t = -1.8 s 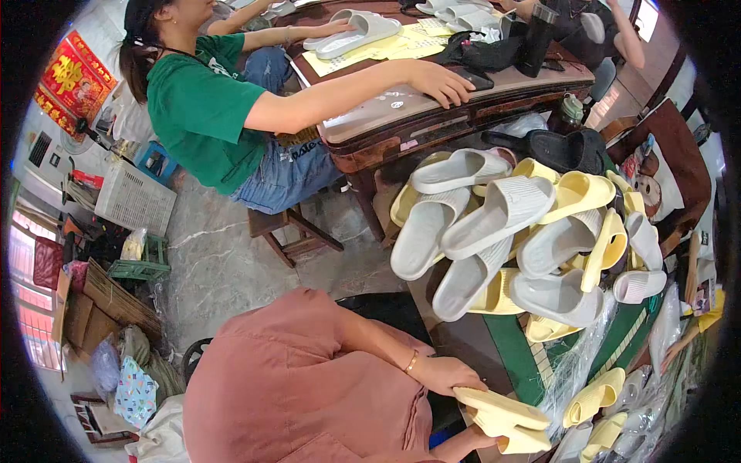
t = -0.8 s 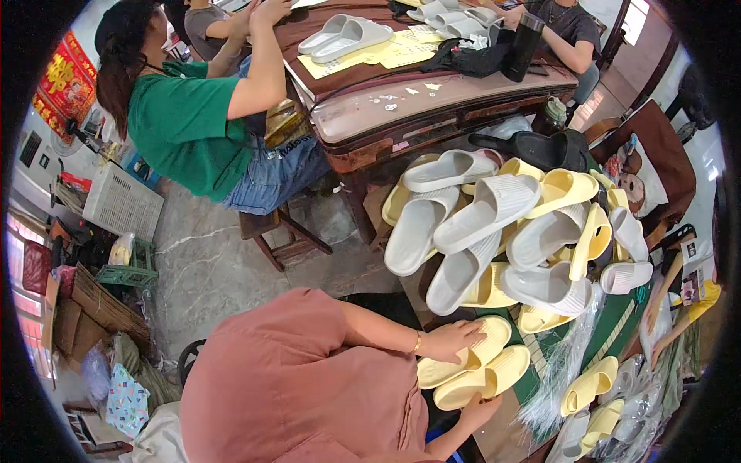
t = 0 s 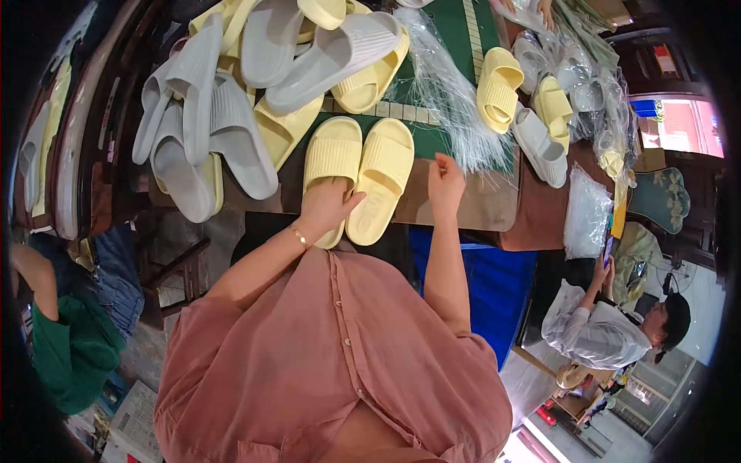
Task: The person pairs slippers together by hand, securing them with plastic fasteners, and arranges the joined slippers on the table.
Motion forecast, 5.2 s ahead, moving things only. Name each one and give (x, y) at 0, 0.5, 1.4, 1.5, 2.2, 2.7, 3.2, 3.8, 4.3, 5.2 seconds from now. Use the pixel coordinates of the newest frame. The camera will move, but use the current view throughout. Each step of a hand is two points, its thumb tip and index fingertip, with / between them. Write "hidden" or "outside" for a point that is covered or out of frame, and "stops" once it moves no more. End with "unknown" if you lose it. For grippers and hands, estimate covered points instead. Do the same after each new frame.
clear plastic fastener: hidden (433, 148) (380, 215) (377, 214) (349, 222) (340, 234) (350, 242) (351, 228) (358, 240) (354, 180)
left hand: (361, 195)/(345, 193) (362, 194)/(344, 193) (373, 198)/(380, 204) (370, 196)/(376, 201) (330, 203)/(321, 202) (313, 237)/(306, 241) (337, 254)/(326, 256) (327, 234)/(318, 238) (347, 258)/(335, 260) (331, 188)/(320, 192)
right hand: (435, 163)/(438, 157) (428, 154)/(431, 154) (381, 234)/(381, 230) (379, 237)/(379, 233) (371, 247)/(371, 246) (368, 220)/(368, 220) (368, 223)/(367, 222) (375, 212)/(375, 211) (374, 216)/(376, 215) (380, 199)/(388, 177)

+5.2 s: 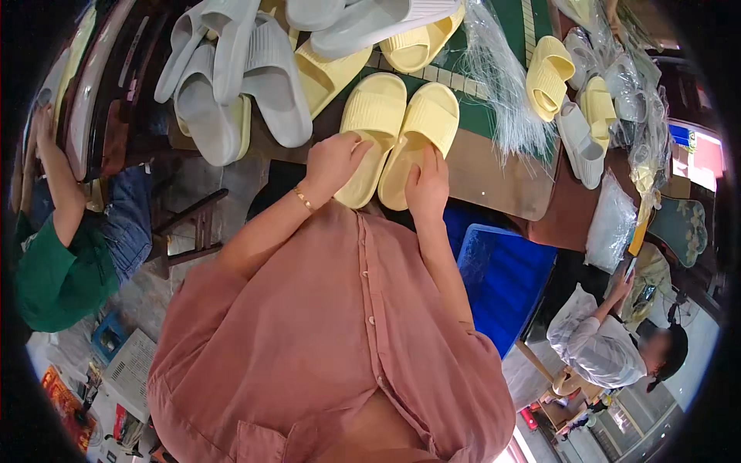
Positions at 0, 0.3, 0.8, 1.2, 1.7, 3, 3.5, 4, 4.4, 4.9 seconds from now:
yellow slipper: (370, 137) (370, 139) (372, 149) (369, 148) (367, 151) (364, 151) (364, 149) (356, 151) stops
yellow slipper: (420, 144) (421, 144) (424, 146) (423, 145) (425, 141) (426, 141) (424, 142) (427, 142) (415, 152) (406, 155)
clear plastic fastener: (394, 140) (397, 135) (400, 149) (398, 133) hidden hidden hidden hidden hidden (427, 94)
left hand: (368, 145)/(356, 148) (367, 118)/(359, 103) (372, 127)/(358, 104) (379, 100)/(365, 86) (405, 101)/(398, 86) (393, 104)/(390, 93) (415, 94)/(414, 85) (449, 100)/(429, 93) (443, 115)/(417, 107) (426, 98)/(419, 96)
right hand: (418, 165)/(429, 143) (427, 169)/(436, 149) (425, 175)/(432, 174) (415, 162)/(420, 174) (413, 148)/(420, 146) (401, 185)/(407, 177) (412, 156)/(425, 140) (407, 153)/(422, 139) (400, 164)/(407, 153) (416, 164)/(422, 155)

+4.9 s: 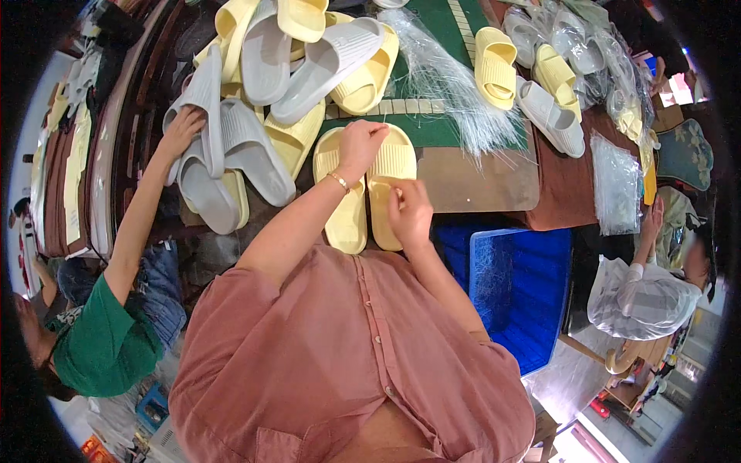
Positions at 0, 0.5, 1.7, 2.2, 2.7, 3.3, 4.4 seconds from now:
clear plastic fastener: (386, 127) (382, 135) (368, 142) (369, 142) (370, 142) (370, 145) (375, 147)
left hand: (387, 130)/(382, 130) (375, 142)/(376, 142) (365, 143)/(363, 136) (365, 145)/(364, 139) (365, 144)/(365, 141) (365, 148)/(365, 146) (369, 149)/(369, 147)
right hand: (394, 192)/(396, 183) (387, 132)/(386, 129) (374, 146)/(376, 143) (374, 147)/(375, 144) stops

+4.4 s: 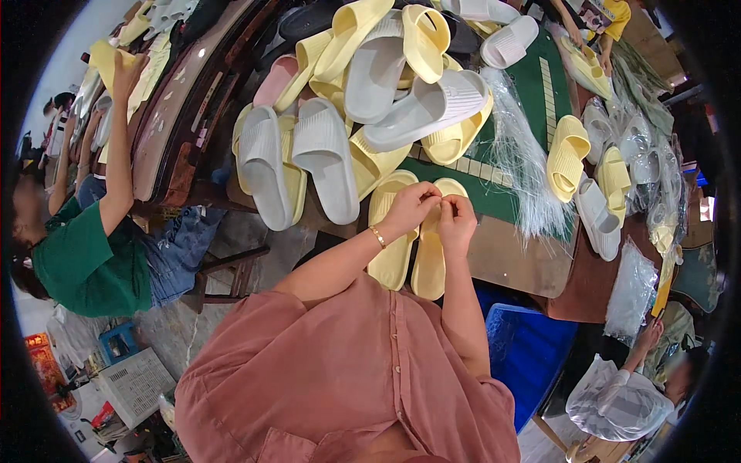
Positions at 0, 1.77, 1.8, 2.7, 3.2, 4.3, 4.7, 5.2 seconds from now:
yellow slipper: (391, 233) (400, 175) (388, 162) (258, 79) stops
yellow slipper: (437, 240) (453, 220) (446, 204) (294, 71) stops
yellow slipper: (568, 146) (568, 146) (568, 146) (568, 146) (568, 146) (568, 146) (582, 143) (507, 174)
yellow slipper: (564, 174) (564, 174) (564, 174) (564, 174) (564, 174) (558, 157) (580, 169) (515, 227)
left hand: (436, 199)/(437, 196) (423, 220)/(405, 218) (413, 203)/(393, 203) (404, 137)/(421, 80) unknown
right hand: (445, 202)/(447, 200) (477, 228)/(480, 224) (478, 229)/(481, 224) (477, 236)/(479, 231) (554, 201)/(555, 199) (566, 180)/(562, 186) (581, 193)/(578, 193) (528, 259)/(525, 248)

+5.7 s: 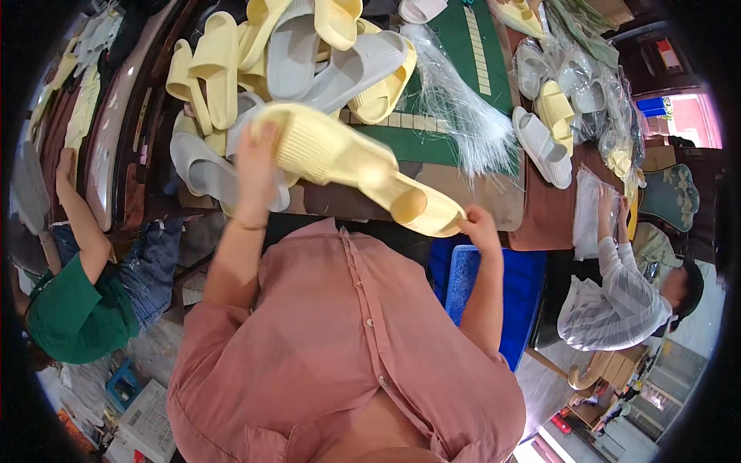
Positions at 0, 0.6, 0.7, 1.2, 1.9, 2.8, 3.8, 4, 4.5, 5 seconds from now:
yellow slipper: (323, 145) (355, 190) (351, 187) (362, 190) (356, 194) stops
yellow slipper: (415, 205) (406, 196) (405, 194) (404, 192) (398, 195) stops
clear plastic fastener: hidden hidden hidden hidden hidden (435, 120) (466, 168) (386, 173) (378, 213) (370, 236)
left hand: (274, 124)/(277, 119) (367, 141)/(359, 114) (355, 152)/(344, 128) (351, 187)/(347, 160) outside outside (411, 193)/(423, 206) (405, 177)/(417, 187) (348, 202)/(347, 212) (349, 249)/(337, 252)
right hand: (458, 222)/(460, 217) (436, 146)/(437, 127) (432, 156)/(437, 141) (434, 181)/(437, 175) (426, 120)/(432, 119) (439, 120)/(442, 121) (484, 165)/(487, 163) (414, 193)/(415, 189) (409, 222)/(408, 225) (396, 242)/(396, 246)

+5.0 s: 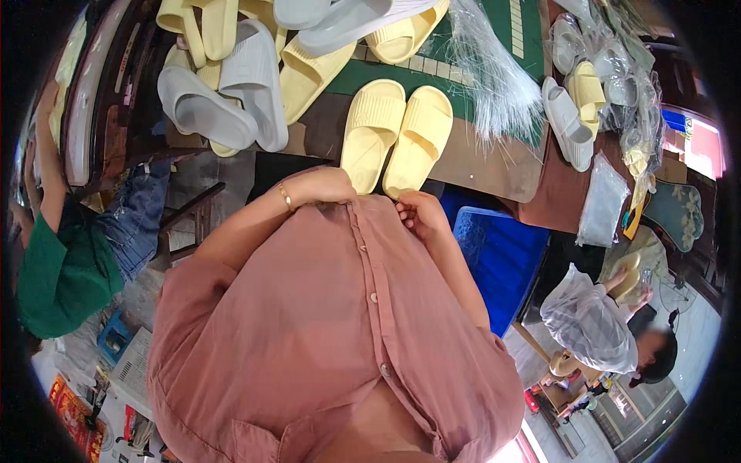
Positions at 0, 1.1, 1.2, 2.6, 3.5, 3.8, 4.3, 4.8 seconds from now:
clear plastic fastener: (375, 185) (393, 138) (393, 138) (414, 98) (415, 101) (415, 101) (415, 100) (408, 99)
left hand: (350, 198)/(336, 200) (379, 134)/(367, 142) (379, 135)/(365, 142) (400, 100)/(399, 96) (409, 102)/(405, 99) (408, 102)/(404, 99) stops
right hand: (402, 195)/(401, 199) (420, 143)/(416, 141) (422, 144)/(417, 142) (427, 95)/(425, 92) (424, 101)/(421, 96) (422, 102)/(420, 97) (424, 102)/(422, 97) (412, 107)/(414, 99)

